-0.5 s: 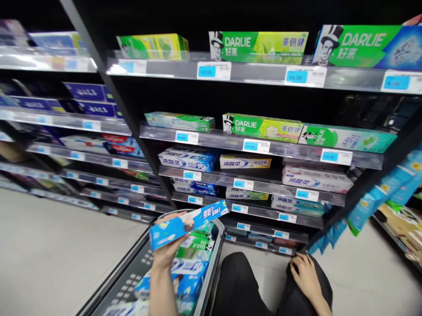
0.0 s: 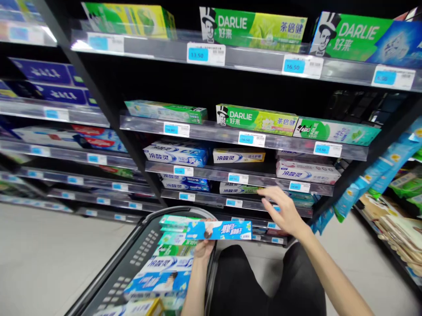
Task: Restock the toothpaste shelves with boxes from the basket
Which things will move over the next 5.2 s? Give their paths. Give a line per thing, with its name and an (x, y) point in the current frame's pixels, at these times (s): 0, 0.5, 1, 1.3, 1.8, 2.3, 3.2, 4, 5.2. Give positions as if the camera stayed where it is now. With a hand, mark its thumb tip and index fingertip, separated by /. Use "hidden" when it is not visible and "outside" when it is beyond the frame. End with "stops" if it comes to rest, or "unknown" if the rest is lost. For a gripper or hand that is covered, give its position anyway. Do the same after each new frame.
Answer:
blue and white toothpaste box: (219, 230) (220, 230) (220, 229) (224, 230) (277, 256) (276, 263) (266, 274) (273, 254) (268, 251)
yellow and white toothpaste box: (239, 156) (237, 156) (234, 163) stops
right hand: (263, 201)/(256, 194) (242, 155)/(243, 149) (246, 164)/(243, 157) (250, 214)/(248, 205) (292, 268)/(290, 261) (299, 269)/(296, 267) (272, 259)/(271, 256) (299, 256)/(296, 254) (296, 253)/(291, 251)

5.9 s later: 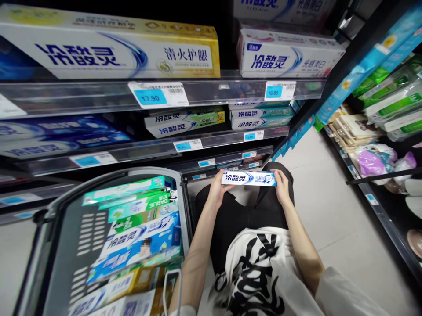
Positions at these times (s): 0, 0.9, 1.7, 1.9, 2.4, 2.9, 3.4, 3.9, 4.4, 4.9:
blue and white toothpaste box: (249, 178) (249, 179) (250, 178) (251, 178) (268, 199) (244, 187) (226, 178) (229, 180) (234, 207) (235, 209)
left hand: (222, 170)/(228, 169) (222, 170)/(228, 170) (222, 170)/(227, 172) (222, 169)/(228, 174) (240, 175)/(245, 183) (249, 186)/(247, 175) (205, 169)/(208, 160) (217, 165)/(216, 156) (246, 181)/(246, 177) (247, 183)/(249, 177)
right hand: (276, 172)/(270, 171) (275, 172)/(270, 172) (275, 172)/(270, 171) (277, 172)/(271, 169) (250, 204)/(253, 179) (242, 203)/(245, 192) (248, 194)/(251, 178) (243, 204)/(242, 186) (228, 219)/(228, 221) unknown

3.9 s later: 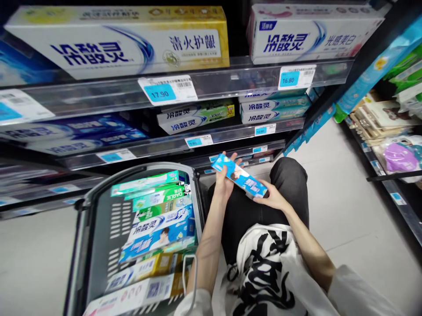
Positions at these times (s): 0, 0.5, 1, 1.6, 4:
blue and white toothpaste box: (240, 176) (246, 202) (247, 205) (248, 206) (242, 134)
left hand: (227, 161)/(226, 152) (256, 177)/(257, 173) (258, 179)/(260, 173) (259, 182)/(262, 175) (198, 170)/(214, 155)
right hand: (254, 201)/(253, 182) (238, 215)/(239, 216) unknown

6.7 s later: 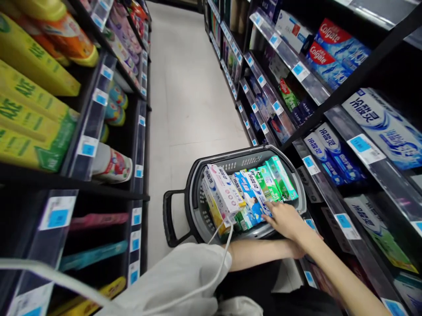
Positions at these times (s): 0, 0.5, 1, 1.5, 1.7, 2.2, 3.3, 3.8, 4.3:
blue and white toothpaste box: (250, 197) (248, 194) (307, 246) (334, 303) (331, 297) (324, 295) (321, 290) stops
right hand: (264, 215)/(265, 208) (247, 215)/(257, 205) (326, 279)/(322, 272) outside outside outside outside stops

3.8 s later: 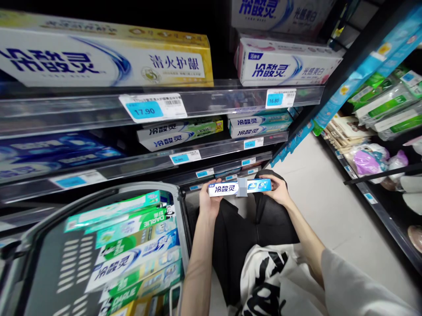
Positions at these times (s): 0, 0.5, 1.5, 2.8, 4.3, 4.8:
left hand: (211, 182)/(214, 180) (211, 182)/(214, 180) (212, 185)/(215, 183) (211, 183)/(215, 181) (207, 180)/(209, 175) (204, 181)/(205, 176)

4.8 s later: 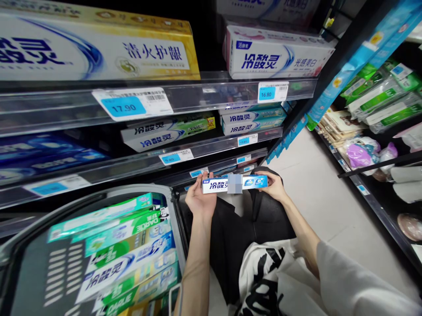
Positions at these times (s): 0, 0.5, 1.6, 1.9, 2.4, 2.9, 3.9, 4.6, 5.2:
blue and white toothpaste box: (235, 183) (235, 184) (235, 181) (235, 181) (234, 177) (235, 175) (237, 177) (241, 173) (246, 172)
left hand: (198, 181)/(199, 175) (197, 181)/(200, 176) (205, 181)/(198, 173) (206, 183)/(198, 173) (206, 182)/(200, 170) (207, 181)/(201, 170) (206, 178)/(204, 170) (213, 177)/(209, 169) (217, 178)/(213, 173)
right hand: (256, 190)/(256, 174) (256, 189)/(256, 174) (255, 188)/(256, 173) (255, 188)/(256, 174) (255, 185)/(257, 174) (261, 177)/(258, 174) (265, 178)/(263, 167) (271, 170)/(264, 171) (278, 169)/(269, 171)

